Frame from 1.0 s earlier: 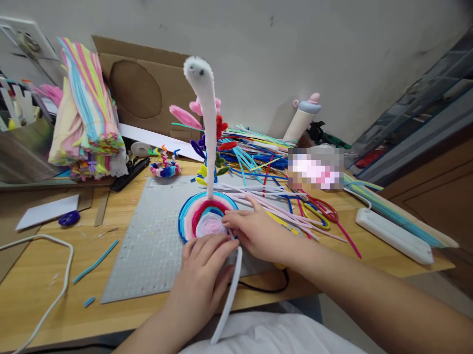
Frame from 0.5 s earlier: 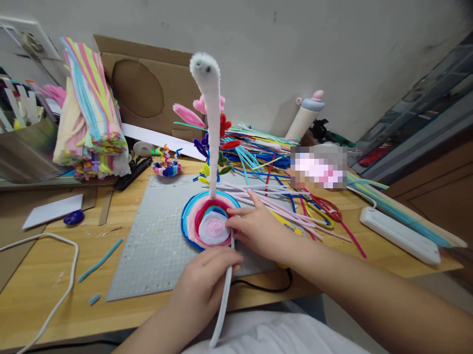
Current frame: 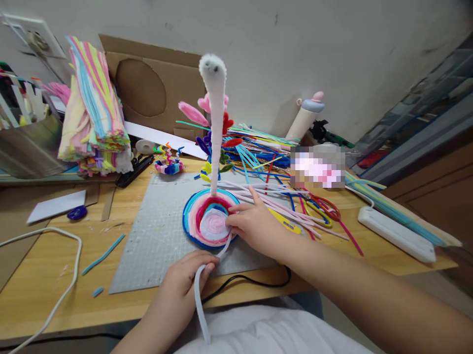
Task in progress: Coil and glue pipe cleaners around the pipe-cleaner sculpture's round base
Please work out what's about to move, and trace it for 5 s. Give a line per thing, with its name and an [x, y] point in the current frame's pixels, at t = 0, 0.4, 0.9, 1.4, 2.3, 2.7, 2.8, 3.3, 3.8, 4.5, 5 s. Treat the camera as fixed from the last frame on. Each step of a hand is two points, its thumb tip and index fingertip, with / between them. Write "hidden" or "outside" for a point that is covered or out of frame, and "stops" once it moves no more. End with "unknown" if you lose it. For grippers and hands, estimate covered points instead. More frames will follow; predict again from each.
pale lavender pipe cleaner: [203, 266] [187, 258] [189, 260] [192, 258] [187, 247] [187, 245] [187, 246] [191, 237] [194, 231] stops
left hand: [212, 265]/[220, 264] [194, 254]/[203, 256] [196, 258]/[204, 260] [197, 256]/[205, 260] [193, 243]/[195, 251] [191, 243]/[188, 255] [190, 244]/[187, 256] [190, 234]/[182, 243] [195, 226]/[191, 233] [199, 232]/[193, 237] [198, 226]/[193, 231]
right hand: [233, 226]/[231, 232] [229, 228]/[234, 237] [233, 236]/[230, 241] [242, 250]/[222, 235] [239, 257]/[219, 246] [245, 260]/[218, 245] [245, 260]/[218, 244] [243, 260]/[217, 245] [235, 261]/[214, 245] [224, 268]/[213, 245] [225, 268]/[213, 245]

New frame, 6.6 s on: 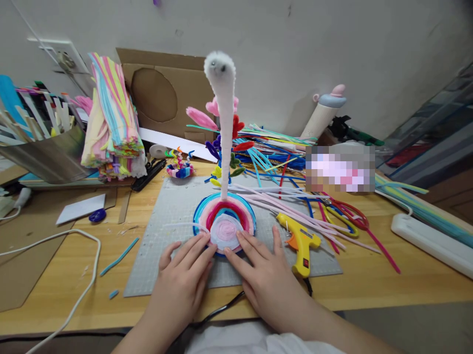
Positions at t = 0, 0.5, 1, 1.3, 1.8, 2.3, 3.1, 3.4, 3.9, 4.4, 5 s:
left hand: [205, 264]/[220, 247] [210, 262]/[220, 249] [212, 264]/[219, 249] [215, 269]/[224, 252] [211, 265]/[222, 252] [206, 228]/[206, 230] [203, 230]/[201, 235] [202, 230]/[201, 236] [207, 228]/[203, 232] [209, 225]/[203, 230] [212, 238]/[213, 232]
right hand: [241, 274]/[224, 251] [264, 266]/[243, 236] [254, 286]/[232, 279] [247, 287]/[229, 278] [248, 267]/[227, 253] [242, 270]/[223, 253] [253, 270]/[229, 251] [249, 269]/[226, 253] [242, 267]/[221, 252] stops

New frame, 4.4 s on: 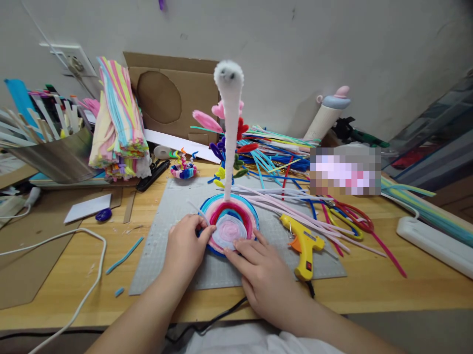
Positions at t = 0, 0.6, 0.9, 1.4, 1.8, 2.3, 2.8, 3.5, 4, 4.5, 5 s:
yellow hot glue gun: [306, 239] [306, 239] [306, 239] [306, 239] [306, 239] [306, 239] [306, 239] [306, 239] [306, 239] [299, 234] [347, 190]
left hand: [213, 225]/[207, 230] [215, 238]/[216, 232] [214, 236]/[214, 231] [217, 253]/[217, 234] [214, 258]/[222, 247] [219, 262]/[225, 247] [217, 265]/[224, 245] [214, 267]/[227, 247] [213, 266]/[226, 247] stops
right hand: [243, 271]/[224, 253] [243, 271]/[223, 252] [242, 272]/[223, 251] [241, 276]/[224, 254] [243, 274]/[223, 252] [259, 274]/[237, 248] [259, 284]/[232, 256] [258, 267]/[237, 240] [300, 247]/[319, 269] [295, 245]/[308, 254] [357, 191]/[332, 208]

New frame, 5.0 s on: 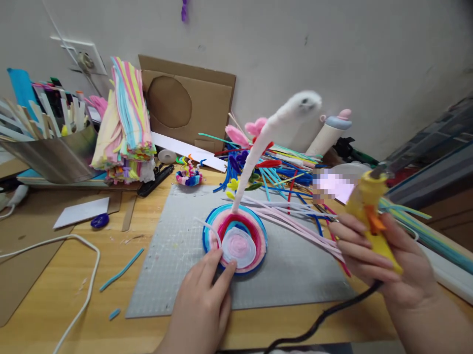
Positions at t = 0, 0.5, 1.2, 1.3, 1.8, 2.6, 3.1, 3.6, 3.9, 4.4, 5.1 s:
yellow hot glue gun: [367, 211] [272, 211] [253, 226] [252, 226] [247, 229] [245, 220] [239, 220] [239, 217] [243, 214] [249, 212] [271, 216]
right hand: [380, 214]/[353, 229] [268, 218]/[274, 236] [247, 235]/[248, 241] [245, 235]/[244, 240] [241, 241]/[239, 242] [239, 232]/[243, 231] [233, 232]/[246, 234] [234, 227]/[252, 232] [237, 225]/[258, 229] [243, 221]/[257, 220] [267, 221]/[273, 230]

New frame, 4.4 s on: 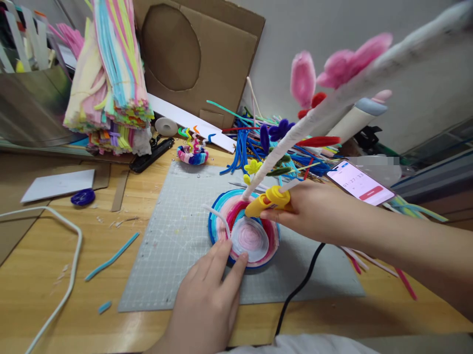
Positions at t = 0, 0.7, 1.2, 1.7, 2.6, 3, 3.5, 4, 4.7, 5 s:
yellow hot glue gun: [269, 202] [294, 208] [317, 239] stops
left hand: [228, 280]/[245, 256] [229, 276]/[246, 255] [227, 278]/[245, 256] [227, 281]/[246, 257] [228, 280]/[246, 257] [228, 279]/[246, 256] [228, 279]/[245, 257] [230, 278]/[245, 254] [238, 246]/[244, 223] [240, 244]/[244, 226]
right hand: [261, 211]/[273, 210] [289, 213]/[292, 224] [324, 230]/[344, 251] [213, 209]/[226, 230] [249, 209]/[241, 213] [252, 213]/[243, 217] [254, 224]/[244, 219] [252, 226]/[245, 222] [255, 228]/[248, 225] [257, 228]/[252, 229]

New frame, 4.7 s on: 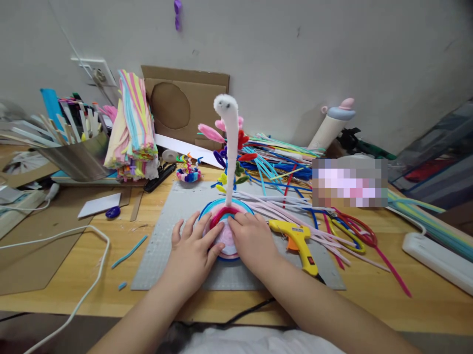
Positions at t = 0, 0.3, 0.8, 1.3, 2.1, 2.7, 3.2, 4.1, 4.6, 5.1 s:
left hand: [218, 242]/[224, 224] [219, 240]/[224, 226] [204, 226]/[209, 215] [204, 250]/[206, 226] [196, 241]/[194, 224] [212, 249]/[221, 241] [231, 260]/[230, 228] [216, 233]/[224, 226] [219, 256]/[229, 231] [215, 249]/[227, 230]

